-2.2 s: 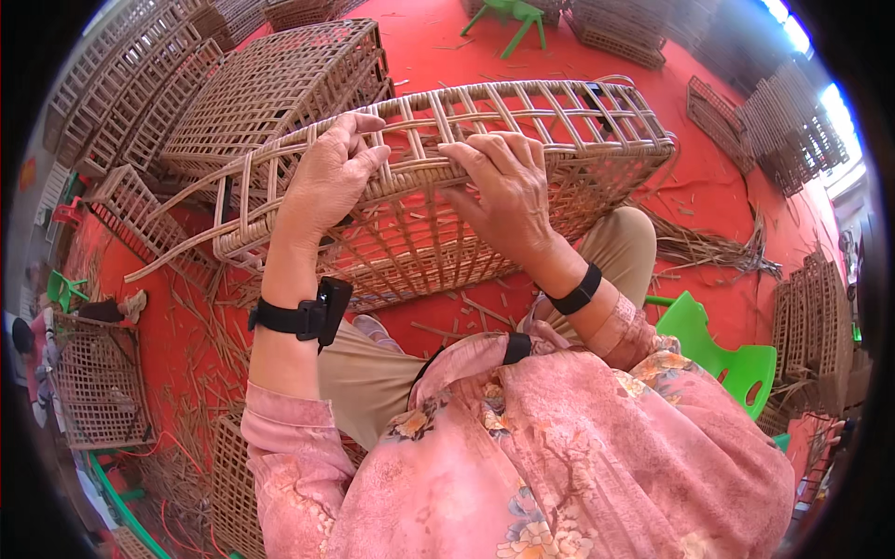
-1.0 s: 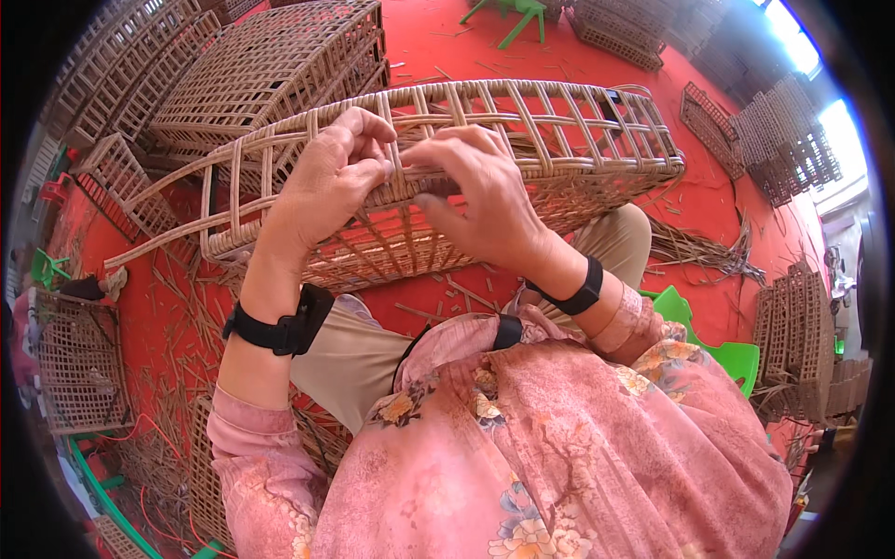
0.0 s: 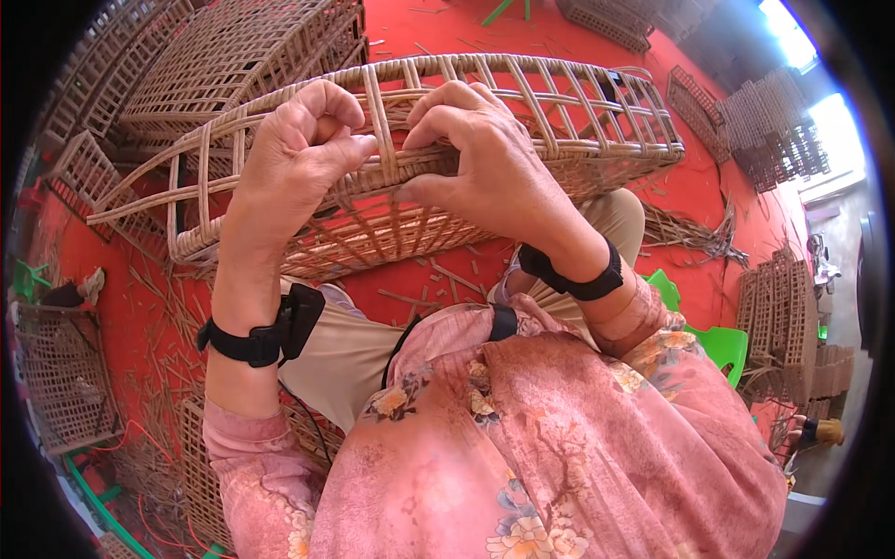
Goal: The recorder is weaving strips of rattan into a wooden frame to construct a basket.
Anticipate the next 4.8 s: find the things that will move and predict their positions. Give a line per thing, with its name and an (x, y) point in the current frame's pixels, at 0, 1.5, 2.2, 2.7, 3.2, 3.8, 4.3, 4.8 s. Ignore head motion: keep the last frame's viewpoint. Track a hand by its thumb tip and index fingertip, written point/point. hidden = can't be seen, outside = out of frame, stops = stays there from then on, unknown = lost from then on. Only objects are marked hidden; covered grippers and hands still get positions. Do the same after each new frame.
woven rattan basket frame: (420, 165) (420, 160) (393, 157) (386, 158) (364, 164) (363, 179) (383, 176) (365, 182)
rattan strip: (385, 154) (386, 161) (386, 160) (304, 166) (293, 185) (335, 193) (326, 218) (307, 229)
left hand: (371, 143)/(361, 129) (356, 153)/(341, 146) (349, 134)/(347, 125) (170, 149)/(172, 159) (148, 157)/(141, 135) (197, 279)/(215, 265) (317, 265)/(307, 212) (293, 268)/(285, 222)
right hand: (421, 191)/(416, 142) (470, 185)/(462, 147) (439, 189)/(426, 137) (355, 205)/(335, 147) (336, 220)/(322, 174) (379, 216)/(365, 179) (363, 248)/(346, 209) (356, 254)/(332, 222)

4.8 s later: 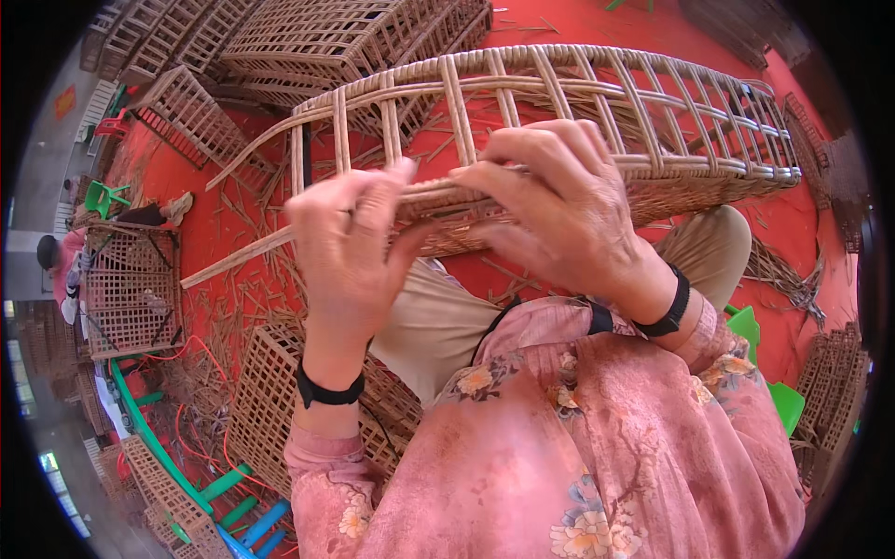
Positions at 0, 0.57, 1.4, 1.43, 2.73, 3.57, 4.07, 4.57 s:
woven rattan basket frame: (510, 147) (508, 141) (566, 130) (567, 120) (477, 130) (453, 124) (660, 135) (660, 135)
rattan strip: (441, 183) (391, 195) (521, 134) (546, 123) hidden hidden hidden hidden
long rattan strip: hidden hidden hidden hidden (794, 237) (772, 211) (840, 170) (774, 212)
left hand: (413, 221)/(418, 172) (377, 221)/(347, 181) (289, 199)/(296, 182) (285, 195)/(301, 183) (198, 157)/(212, 168) (215, 114)/(200, 111) (838, 202)/(811, 99) (753, 180)/(739, 202)
right hand: (489, 219)/(472, 182) (432, 223)/(418, 192) (414, 170)/(409, 144) (424, 157)/(416, 126) (776, 175)/(750, 155) unknown

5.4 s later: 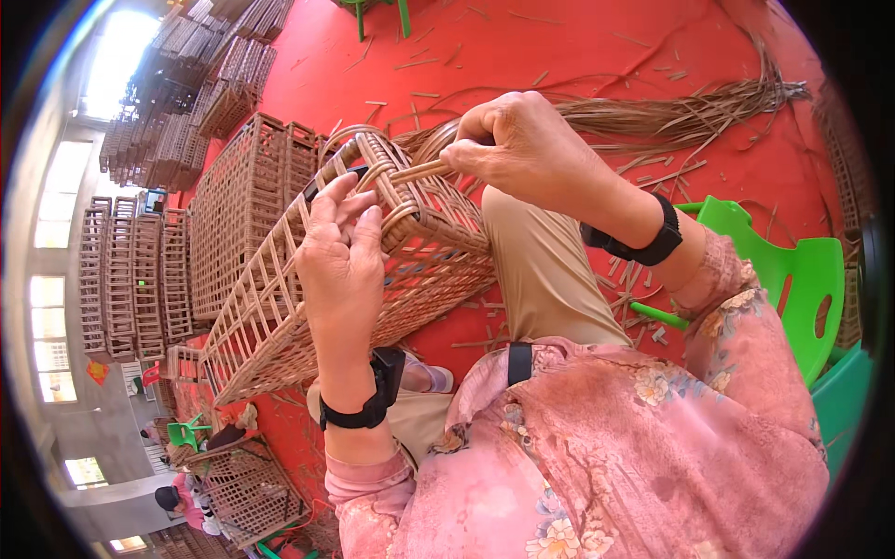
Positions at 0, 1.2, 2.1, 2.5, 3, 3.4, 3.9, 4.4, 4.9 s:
woven rattan basket frame: (343, 273) (330, 330) (325, 327) (329, 320) (335, 317) (337, 314) (347, 308) (336, 311) (336, 309)
long rattan strip: (420, 170) (458, 240) (456, 238) (443, 248) (433, 252) (424, 254) (414, 259) (403, 268) (380, 282)
left hand: (371, 208)/(351, 180) (431, 273)/(395, 226) (389, 289)/(384, 277) (360, 302)/(350, 285) (350, 307)/(343, 288) (338, 323)/(336, 311) (326, 330)/(316, 307) (307, 342)/(304, 335) (293, 352)/(280, 329)
right hand: (449, 146)/(464, 146) (466, 233)/(482, 225) (489, 207)/(499, 202) (462, 229)/(470, 207) (467, 225)/(474, 211) (481, 210)/(497, 211) (446, 233)/(468, 224) (481, 204)/(497, 207) (444, 242)/(431, 198)

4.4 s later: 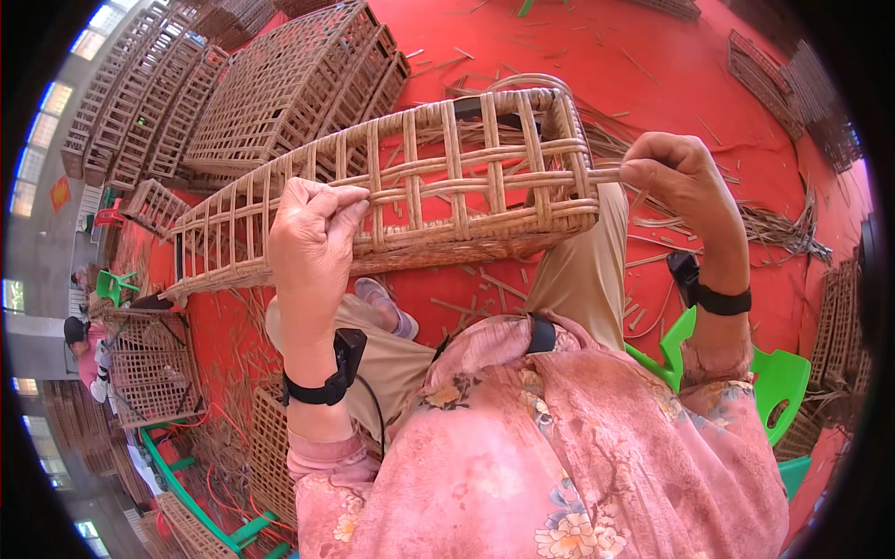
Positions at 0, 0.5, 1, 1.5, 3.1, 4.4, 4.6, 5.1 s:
woven rattan basket frame: (399, 193) (394, 193) (385, 195) (376, 198) (337, 219) (329, 328) (329, 328) (459, 186)
long rattan strip: (517, 180) (488, 181) (470, 188) (449, 191) (264, 251) (278, 111) outside (594, 129)
left hand: (359, 205)/(359, 196) (326, 213)/(325, 180) (305, 214)/(301, 198) (285, 225)/(285, 207) (114, 375)/(111, 373) (81, 331)/(74, 304) (232, 154)/(227, 123) (442, 120)/(449, 120)
right hand: (622, 167)/(625, 178) (585, 176)/(584, 137) (618, 173)/(619, 175) (591, 171)/(594, 155) (480, 212)/(439, 191) (360, 103)/(317, 122) unknown

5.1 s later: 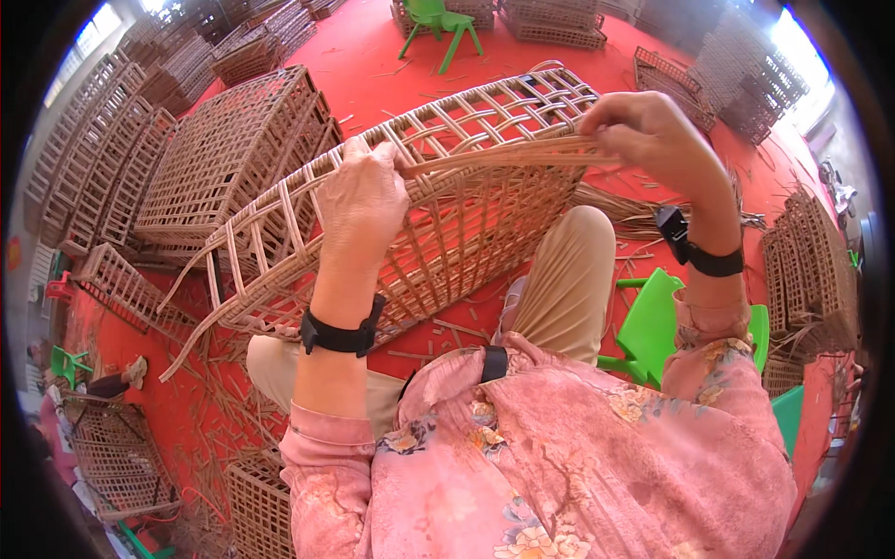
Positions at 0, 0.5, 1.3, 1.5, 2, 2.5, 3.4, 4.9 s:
woven rattan basket frame: (420, 210) (417, 206) (416, 194) (418, 191) (412, 210) (408, 212) (386, 223) (357, 235)
long rattan strip: (517, 154) (517, 212) (504, 204) (497, 212) (474, 207) (471, 210) (450, 190) (415, 175)
left hand: (389, 167)/(394, 168) (359, 182)/(360, 164) (366, 194)/(360, 175) (347, 199)/(343, 187) (308, 215)/(307, 203) (306, 221)/(310, 199) (256, 245)/(258, 235) (219, 280)/(217, 275)
right hand: (592, 133)/(583, 134) (519, 156)/(512, 148) (500, 124)/(506, 134) (477, 131)/(485, 137) (442, 145)/(451, 148) (437, 148)/(448, 153) (422, 158)/(432, 160) (416, 156)/(429, 167)

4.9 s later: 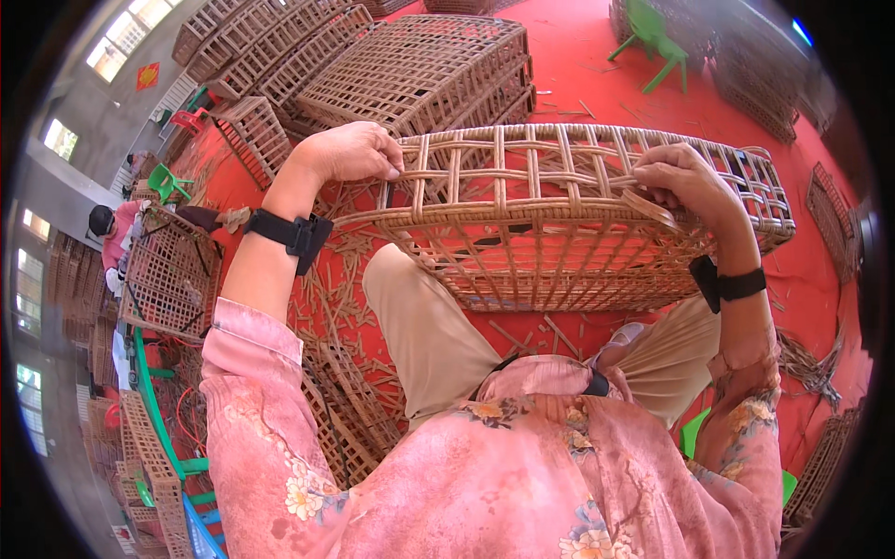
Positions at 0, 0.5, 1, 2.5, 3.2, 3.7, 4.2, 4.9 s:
woven rattan basket frame: (559, 212) (555, 211) (555, 210) (592, 210) (578, 214) (525, 238) (479, 247) (481, 251)
long rattan strip: (615, 184) (611, 182) (605, 183) (566, 166) (568, 192) hidden hidden hidden
left hand: (390, 178)/(388, 173) (408, 178)/(407, 177) (384, 175)/(380, 188) (261, 203)/(251, 196) (363, 146)/(390, 170) (276, 184)/(284, 185) (274, 206)/(260, 202) (267, 201)/(268, 202)
right hand: (634, 172)/(639, 187) (634, 179)/(635, 185) (629, 177)/(630, 182) (773, 152)/(786, 149) (791, 220)/(778, 221) (724, 296)/(723, 276) (696, 278)/(692, 262) (693, 264)/(701, 245)

